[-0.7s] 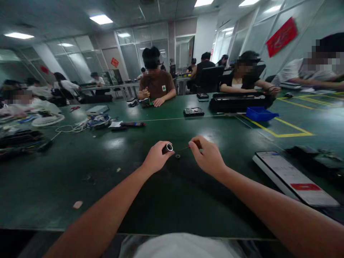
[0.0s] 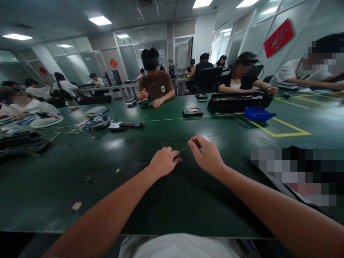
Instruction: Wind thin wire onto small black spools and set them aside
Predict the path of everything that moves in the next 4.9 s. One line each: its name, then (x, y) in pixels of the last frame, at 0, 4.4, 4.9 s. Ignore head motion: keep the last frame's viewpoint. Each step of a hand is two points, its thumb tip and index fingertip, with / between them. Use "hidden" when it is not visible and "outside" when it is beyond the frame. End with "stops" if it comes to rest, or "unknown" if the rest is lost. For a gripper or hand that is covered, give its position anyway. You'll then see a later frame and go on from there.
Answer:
thin red-handled screwdriver: (189, 146) (185, 152) (185, 151)
right hand: (190, 142)/(189, 145) (184, 149)/(184, 151) (186, 147)/(185, 150)

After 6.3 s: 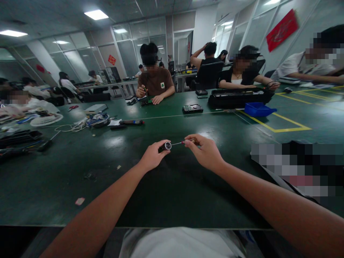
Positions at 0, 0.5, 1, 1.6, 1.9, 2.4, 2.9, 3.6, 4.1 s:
thin red-handled screwdriver: (184, 142) (183, 143) (183, 145) (184, 145) (184, 143) (187, 141) (190, 135) stops
black spool with silver rim: (166, 146) (166, 148) (166, 147) (167, 149) (166, 147) (166, 147) (166, 146) (176, 154) hidden
left hand: (168, 151)/(171, 142) (169, 153)/(171, 144) (168, 152)/(170, 143) (170, 154)/(172, 145) (169, 152)/(171, 143) (168, 151)/(171, 143) (169, 151)/(170, 142) (183, 158)/(180, 154) (183, 157)/(178, 156)
right hand: (186, 141)/(184, 140) (185, 145)/(182, 142) (185, 145)/(181, 138) (186, 141)/(183, 144) (184, 142)/(184, 141) (190, 135)/(189, 138) (194, 133)/(192, 134) (192, 134)/(192, 134) (191, 135)/(190, 135)

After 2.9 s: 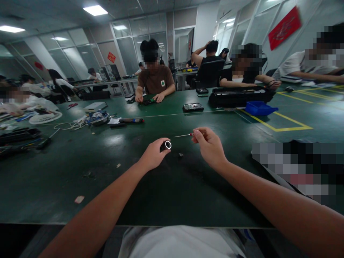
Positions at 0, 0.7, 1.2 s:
black spool with silver rim: (166, 145) (176, 153) hidden
left hand: (169, 150)/(171, 141) (183, 157)/(180, 153) (184, 156)/(179, 155)

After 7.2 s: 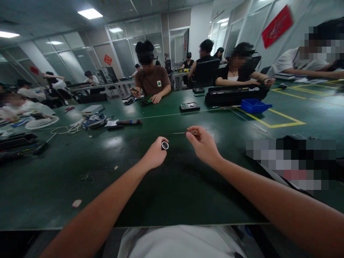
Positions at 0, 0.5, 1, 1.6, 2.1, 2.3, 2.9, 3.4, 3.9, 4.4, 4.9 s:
thin red-handled screwdriver: (186, 133) (184, 139) (183, 140) (182, 142) (183, 143) (181, 144) (185, 140) (183, 140) (181, 142) stops
left hand: (163, 151)/(167, 142) (167, 152)/(170, 142) stops
right hand: (187, 133)/(186, 131) (187, 135)/(184, 136) (184, 138)/(182, 138) (180, 140)/(184, 144) (185, 138)/(179, 136) (184, 140)/(178, 138) (187, 132)/(186, 136) (184, 136)/(183, 137) (180, 143)/(181, 143) (182, 143)/(175, 138) (181, 141)/(177, 136)

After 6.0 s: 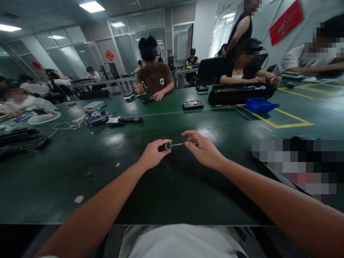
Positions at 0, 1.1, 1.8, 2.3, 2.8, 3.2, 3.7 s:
thin red-handled screwdriver: (185, 143) (189, 138) (188, 141) (186, 142) (188, 141) (189, 139) (193, 134)
small dark round insert: hidden hidden hidden hidden (176, 148) (183, 145) (183, 145)
left hand: (170, 151)/(173, 142) (171, 152)/(174, 142) (172, 153)/(175, 143) (172, 153)/(175, 144) (171, 152)/(174, 143) (169, 146)/(169, 138) (178, 146)/(175, 144)
right hand: (186, 141)/(181, 136) (191, 131)/(190, 135) (188, 139)/(187, 140) (187, 139)/(186, 140) (188, 138)/(187, 140) (189, 136)/(188, 137) (195, 132)/(193, 132)

